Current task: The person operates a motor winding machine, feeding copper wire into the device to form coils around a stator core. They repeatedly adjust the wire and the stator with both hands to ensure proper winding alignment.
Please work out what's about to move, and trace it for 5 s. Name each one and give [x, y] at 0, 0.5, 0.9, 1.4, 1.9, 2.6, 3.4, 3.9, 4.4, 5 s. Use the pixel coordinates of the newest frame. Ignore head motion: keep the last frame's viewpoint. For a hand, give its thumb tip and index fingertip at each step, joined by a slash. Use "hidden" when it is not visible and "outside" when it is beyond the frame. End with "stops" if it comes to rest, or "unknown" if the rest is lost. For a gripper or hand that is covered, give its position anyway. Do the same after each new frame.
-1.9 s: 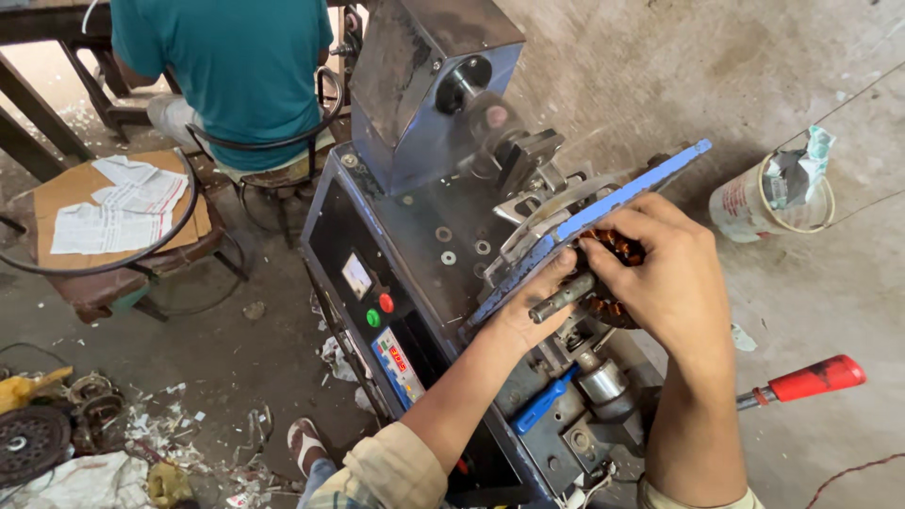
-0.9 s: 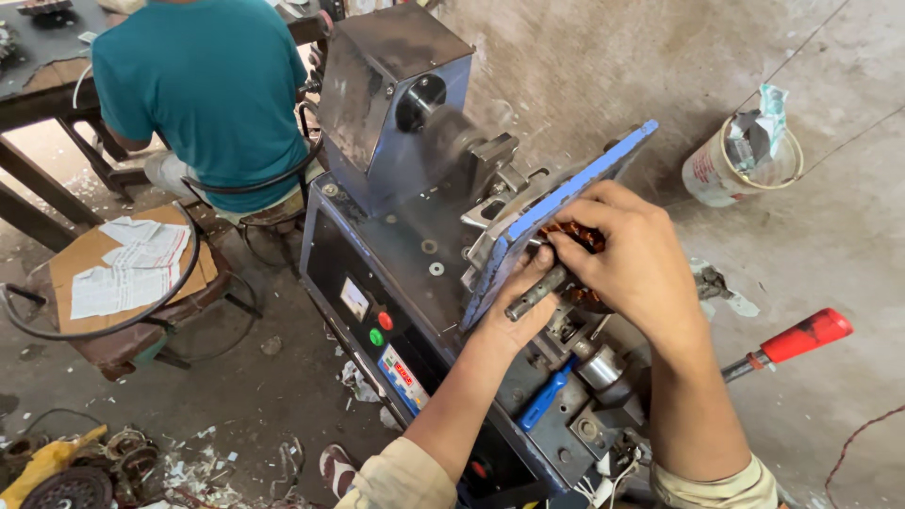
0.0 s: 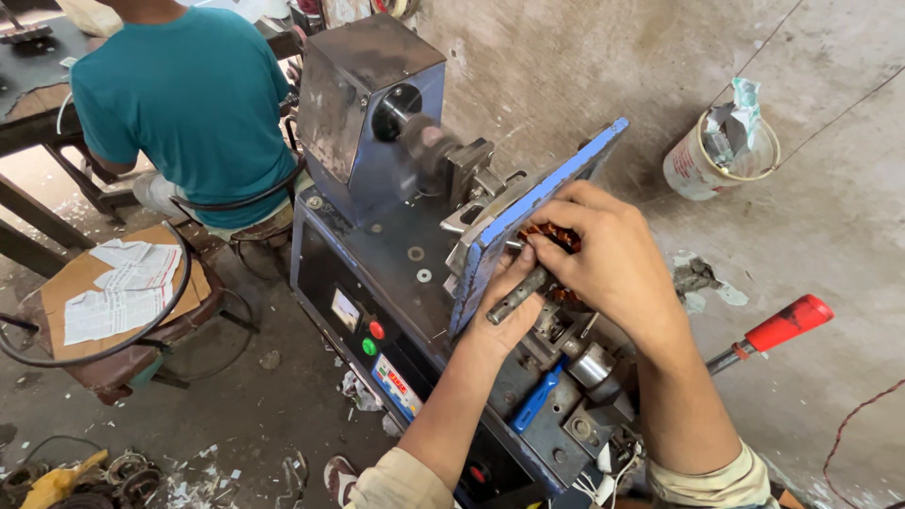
perforated metal winding arm with counterweight: [428, 147] [428, 147] [428, 147] [428, 147] [428, 147] [428, 147] [428, 147] [428, 147] [485, 103] [483, 114]
left hand: [527, 247]/[538, 220] [516, 254]/[539, 220] [527, 247]/[538, 224] [520, 257]/[536, 226] [521, 259]/[541, 226] [533, 245]/[546, 225] [470, 393]/[487, 358] [413, 93]/[447, 94] [409, 170]/[405, 173] [541, 316]/[500, 249]

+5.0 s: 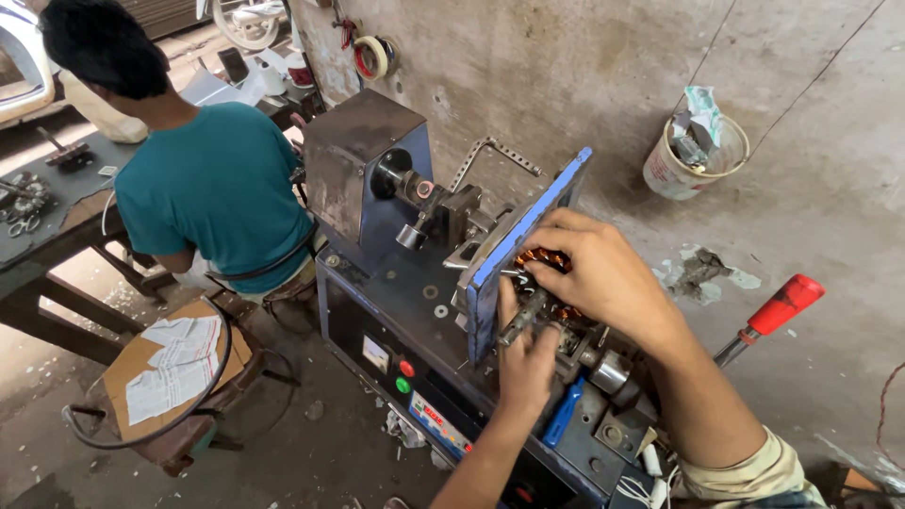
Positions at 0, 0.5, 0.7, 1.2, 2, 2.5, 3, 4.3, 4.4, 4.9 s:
copper-wound stator with steel shaft: [543, 287] [561, 292] [569, 302] [568, 307] [586, 281] [573, 279] [568, 274] [569, 277] [570, 276] [571, 269]
left hand: [556, 331]/[507, 274] [572, 319]/[535, 281] [574, 329]/[540, 285] [572, 344]/[530, 289] [536, 274]/[550, 251] [535, 266]/[543, 249] [527, 258]/[529, 241] [439, 444]/[413, 403] [434, 433]/[406, 402] [522, 307]/[533, 278]
right hand: [533, 271]/[519, 247] [559, 288]/[556, 240] [568, 298]/[580, 243] [569, 300]/[566, 281] [577, 265]/[572, 243] [549, 260]/[540, 240] [538, 255]/[538, 236] [546, 253]/[551, 230] [542, 251]/[549, 230] [538, 252]/[538, 228]

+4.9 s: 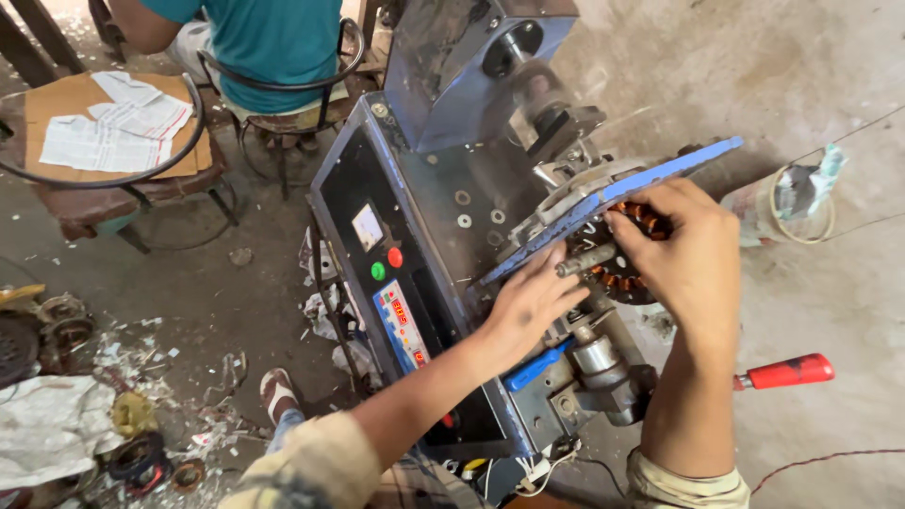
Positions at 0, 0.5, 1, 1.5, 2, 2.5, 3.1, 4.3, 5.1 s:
copper-wound stator with steel shaft: [625, 250] [625, 251] [630, 252] [628, 251] [619, 251] [626, 253] [622, 261] [623, 258] [621, 270]
left hand: [551, 261]/[570, 242] [600, 222]/[611, 207] [600, 227]/[612, 208] [602, 228]/[613, 210] [599, 224]/[609, 211] [613, 222]/[620, 207] [605, 234]/[618, 220] [611, 229]/[618, 207] [581, 257]/[588, 244]
right hand: [614, 217]/[630, 194] [615, 216]/[631, 191] [620, 217]/[633, 190] [621, 216]/[634, 188] [614, 217]/[628, 191] [616, 216]/[628, 191] [615, 235]/[619, 205] [618, 224]/[633, 196] [608, 240]/[612, 215]

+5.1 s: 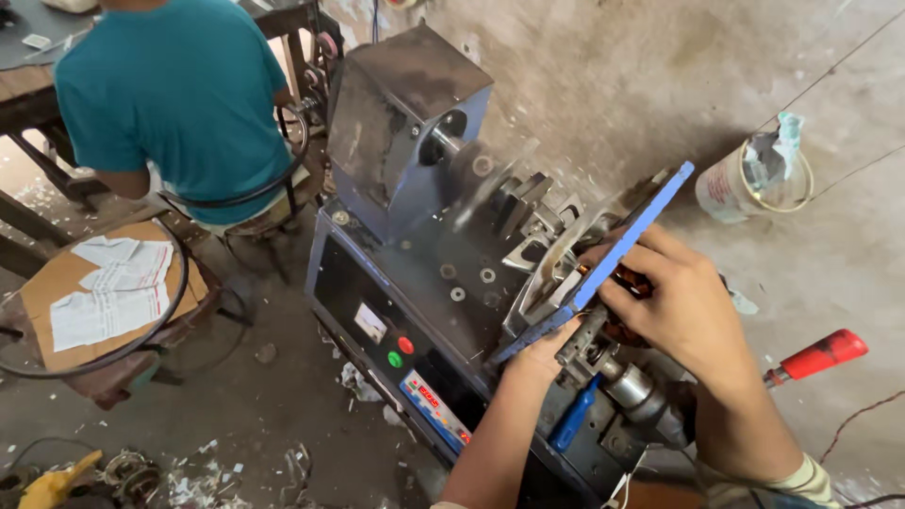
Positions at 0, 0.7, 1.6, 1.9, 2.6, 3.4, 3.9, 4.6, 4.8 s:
copper-wound stator with steel shaft: [622, 293] [626, 296] [612, 304] [608, 304] [624, 316] [643, 321] stops
left hand: [579, 281]/[583, 262] [586, 299]/[575, 279] [572, 313]/[567, 293] [572, 313]/[567, 294] [580, 313]/[572, 294] [589, 323]/[582, 303] [588, 324]/[581, 304] [588, 319]/[581, 300] [588, 317]/[580, 297]
right hand: [598, 283]/[593, 259] [599, 292]/[591, 263] [592, 294]/[585, 265] [591, 295]/[583, 264] [595, 305]/[584, 270] stops

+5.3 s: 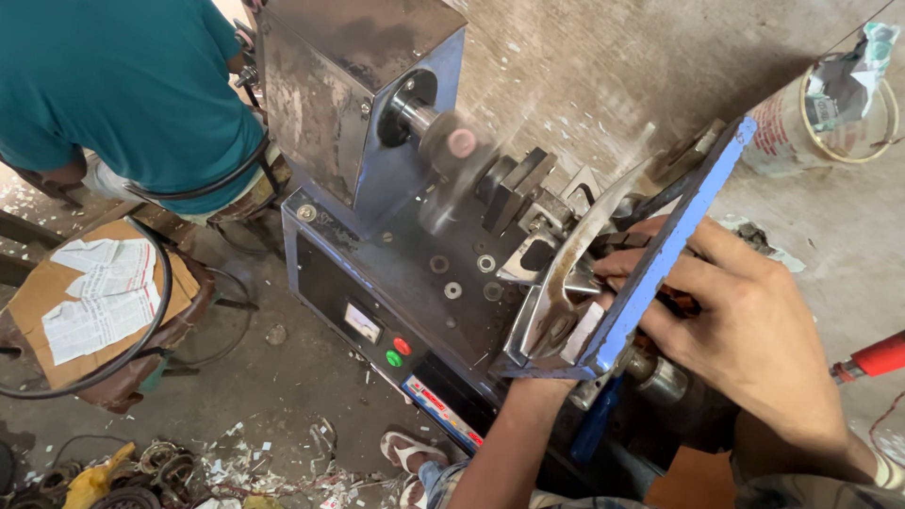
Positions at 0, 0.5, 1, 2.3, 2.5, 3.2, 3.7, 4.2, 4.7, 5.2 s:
copper-wound stator with steel shaft: [670, 297] [667, 296] [668, 296] [647, 291] [642, 286] [638, 285] [639, 291] [637, 292] [622, 281] [636, 303]
perforated metal winding arm with counterweight: [460, 173] [460, 173] [460, 173] [460, 173] [460, 173] [453, 239] [446, 195] [416, 218] stops
left hand: [604, 293]/[594, 268] [603, 290]/[593, 265] [605, 287]/[595, 261] [378, 276]/[379, 258] [408, 233]/[426, 207] [519, 84]/[510, 55] [437, 225]/[415, 174] [480, 344]/[463, 318] [613, 310]/[566, 250] [638, 330]/[600, 277]
right hand: [621, 300]/[609, 264] [624, 300]/[607, 262] [621, 299]/[607, 263] [614, 295]/[604, 263] [610, 291]/[601, 257] [611, 281]/[602, 245] [610, 275]/[602, 236] [614, 277]/[606, 232] [617, 267]/[614, 225] [640, 291]/[654, 249]

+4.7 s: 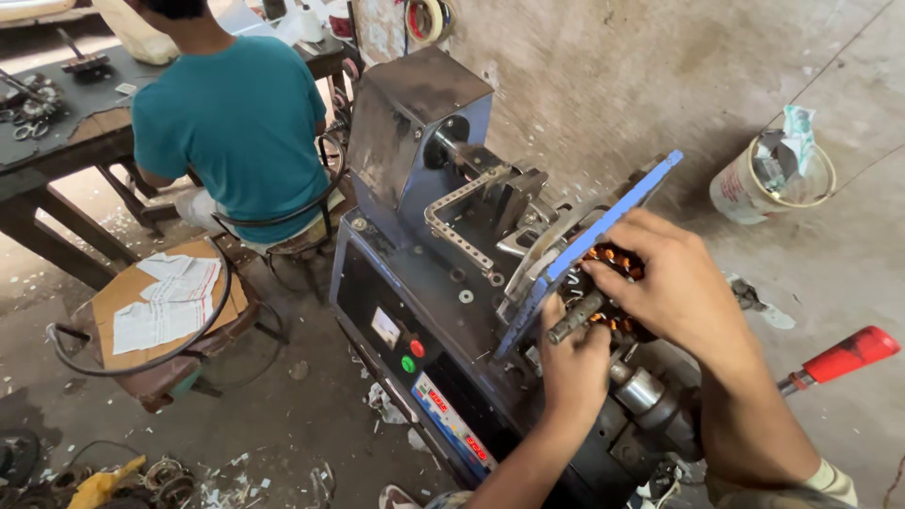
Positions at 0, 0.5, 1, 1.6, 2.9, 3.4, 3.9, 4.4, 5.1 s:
copper-wound stator with steel shaft: [604, 290] [611, 300] [604, 311] [619, 308] [628, 294] [661, 317] [632, 296] [636, 306] [670, 296]
left hand: [602, 324]/[563, 270] [615, 328]/[582, 277] [607, 338]/[568, 288] [624, 348]/[559, 282] [546, 405]/[538, 363] [432, 418]/[409, 374] [410, 389]/[408, 359] [571, 350]/[589, 327] [586, 288]/[610, 277]
right hand: [594, 267]/[592, 234] [614, 291]/[623, 253] [611, 311]/[616, 266] [627, 293]/[631, 272] [610, 269]/[599, 239] [646, 282]/[630, 259] [606, 281]/[594, 249] [607, 281]/[594, 252] [629, 291]/[614, 262]

